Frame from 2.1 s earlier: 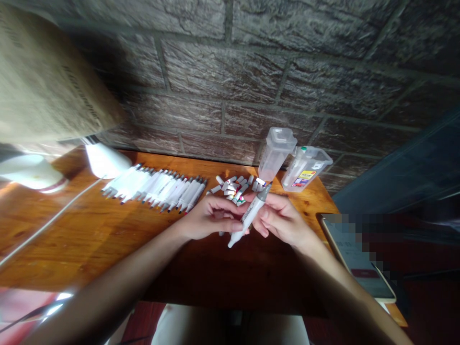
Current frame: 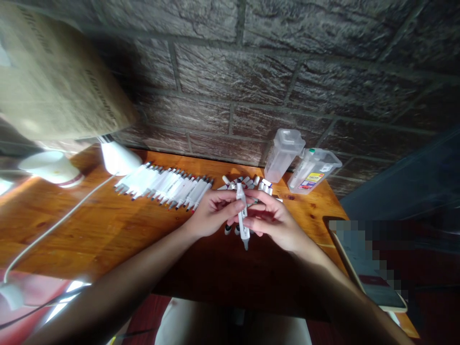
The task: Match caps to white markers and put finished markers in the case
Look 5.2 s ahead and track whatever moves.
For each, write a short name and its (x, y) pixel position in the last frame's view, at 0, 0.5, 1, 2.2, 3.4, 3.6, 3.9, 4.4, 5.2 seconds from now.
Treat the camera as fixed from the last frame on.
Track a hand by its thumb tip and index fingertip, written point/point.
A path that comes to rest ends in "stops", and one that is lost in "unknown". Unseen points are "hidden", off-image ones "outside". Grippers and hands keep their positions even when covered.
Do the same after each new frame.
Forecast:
white dual-tip marker with dark chisel tip: (243, 216) (241, 222) (241, 224) (245, 219) (249, 221) (255, 213) (256, 213) (258, 210) (270, 206)
white dual-tip marker with gray band: hidden hidden hidden hidden hidden hidden hidden (192, 191) (248, 205)
left hand: (248, 207)/(251, 210) (246, 212)/(256, 218) (244, 215)/(253, 224) (250, 210)/(261, 210) (253, 221)/(259, 223) (225, 191)/(229, 194) (199, 187)/(195, 186) (205, 199)/(199, 199) (248, 204)/(249, 205)
right hand: (243, 224)/(237, 194) (242, 236)/(236, 201) (240, 243)/(236, 202) (245, 222)/(241, 193) (244, 231)/(242, 211) (250, 220)/(248, 206) (253, 216)/(248, 203) (256, 213)/(250, 199) (261, 195)/(256, 198)

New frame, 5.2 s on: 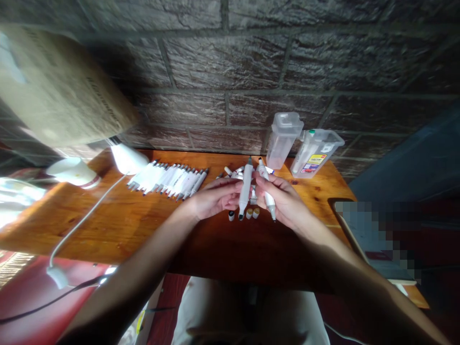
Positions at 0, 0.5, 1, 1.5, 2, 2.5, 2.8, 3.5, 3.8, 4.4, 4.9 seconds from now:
white dual-tip marker with gray band: (245, 189) (250, 194) (251, 194) (255, 196) (253, 196) (252, 199) (252, 198) (254, 200) (253, 199) (205, 175) hidden
left hand: (245, 187)/(247, 189) (253, 192)/(260, 195) (253, 195)/(260, 198) (253, 208)/(259, 202) (253, 210)/(259, 204) (253, 209)/(257, 204) (252, 209)/(257, 203) (252, 217)/(256, 207) (252, 213)/(256, 204) (213, 173)/(208, 177) (209, 186)/(202, 184)
right hand: (256, 178)/(253, 182) (253, 179)/(251, 184) (253, 182)/(251, 187) (256, 194)/(250, 188) (256, 196)/(255, 198) (255, 192)/(250, 193) (255, 193)/(256, 197) (257, 203)/(254, 203) (257, 197)/(252, 198) (255, 176)/(258, 172) (255, 177)/(257, 174)

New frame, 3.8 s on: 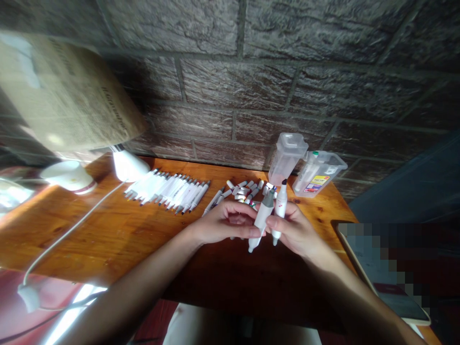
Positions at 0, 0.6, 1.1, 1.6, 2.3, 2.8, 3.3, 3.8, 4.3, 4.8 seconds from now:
white dual-tip marker with dark chisel tip: (280, 213) (277, 201) (277, 201) (277, 201) (284, 198) (287, 194) (288, 196) (286, 200) stops
white dual-tip marker with gray band: (262, 220) (208, 188) hidden hidden hidden hidden hidden hidden hidden hidden
white dual-tip marker with gray band: hidden hidden hidden hidden hidden (168, 193) (182, 189) (268, 209) (270, 206) (273, 210)
left hand: (260, 237)/(264, 226) (217, 187)/(212, 190) (211, 200)/(204, 197) (226, 194)/(223, 196) (186, 184)/(189, 184) (177, 197)/(178, 193) (197, 190)/(194, 189) (270, 206)/(270, 205) (271, 206)/(274, 200) (275, 208)/(279, 207)
right hand: (266, 219)/(260, 219) (264, 196)/(265, 191) (262, 197)/(263, 192) (263, 196)/(264, 194) (271, 190)/(273, 189) (272, 188)/(273, 187) (276, 187)/(273, 186) (275, 191)/(270, 195) stops

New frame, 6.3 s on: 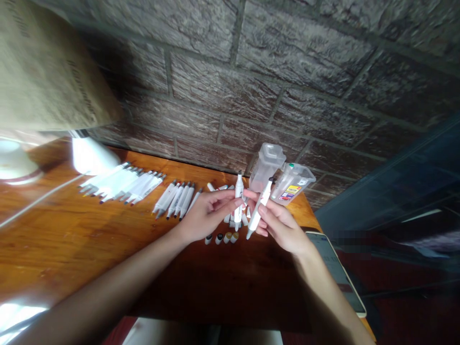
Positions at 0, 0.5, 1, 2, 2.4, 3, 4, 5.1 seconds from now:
white dual-tip marker with dark chisel tip: (259, 209) (255, 209) (251, 210) (250, 211) (253, 211) (257, 212) (254, 215) (271, 197)
white dual-tip marker with gray band: (238, 200) (242, 207) (242, 209) (242, 209) (244, 209) (247, 211) (245, 213) (201, 176)
left hand: (244, 204)/(250, 201) (246, 209)/(256, 207) (246, 211)/(256, 206) (245, 213)/(256, 206) (245, 216)/(254, 209) (246, 225)/(254, 217) (247, 222)/(252, 218) (212, 170)/(209, 171)
right hand: (257, 207)/(241, 196) (252, 212)/(241, 192) (248, 214)/(238, 198) (246, 213)/(237, 198) (248, 218)/(238, 201) (249, 227)/(239, 210) (248, 225)/(236, 203) (271, 190)/(266, 181)

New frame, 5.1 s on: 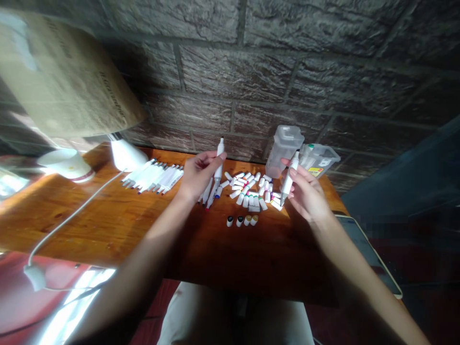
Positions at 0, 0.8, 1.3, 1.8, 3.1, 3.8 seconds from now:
white dual-tip marker with dark chisel tip: (290, 178) (281, 178) (272, 192) (275, 195) (278, 186) (272, 188)
white dual-tip marker with gray band: (218, 163) (241, 173) (257, 189) (257, 192) (172, 177) (177, 182)
left hand: (229, 155)/(225, 158) (248, 175)/(246, 174) (259, 189)/(269, 187) (260, 190)/(275, 184) (177, 176)/(174, 178) (191, 174)/(189, 177)
right hand: (289, 171)/(283, 163) (278, 181)/(279, 175) (271, 195)/(267, 183) (276, 194)/(263, 186) (277, 182)/(272, 181) (273, 183)/(268, 183)

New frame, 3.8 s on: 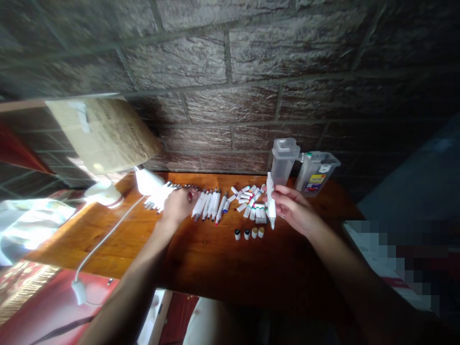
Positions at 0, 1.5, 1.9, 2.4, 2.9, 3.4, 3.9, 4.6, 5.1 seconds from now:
white dual-tip marker with dark chisel tip: (271, 199) (263, 203) (263, 201) (262, 202) (247, 182) (237, 181) stops
left hand: (200, 192)/(199, 195) (262, 221)/(265, 206) (261, 223)/(262, 203) (260, 221)/(262, 202) (252, 197)/(246, 185) (245, 191)/(242, 181) (242, 187)/(239, 182) (240, 183)/(239, 180) (237, 182)/(239, 177)
right hand: (270, 194)/(267, 195) (262, 208)/(258, 201) (263, 207)/(255, 201) (264, 205)/(254, 199) (248, 244)/(245, 217) (237, 238)/(237, 225) (236, 235)/(235, 230) (238, 231)/(238, 226) (239, 234)/(241, 230)

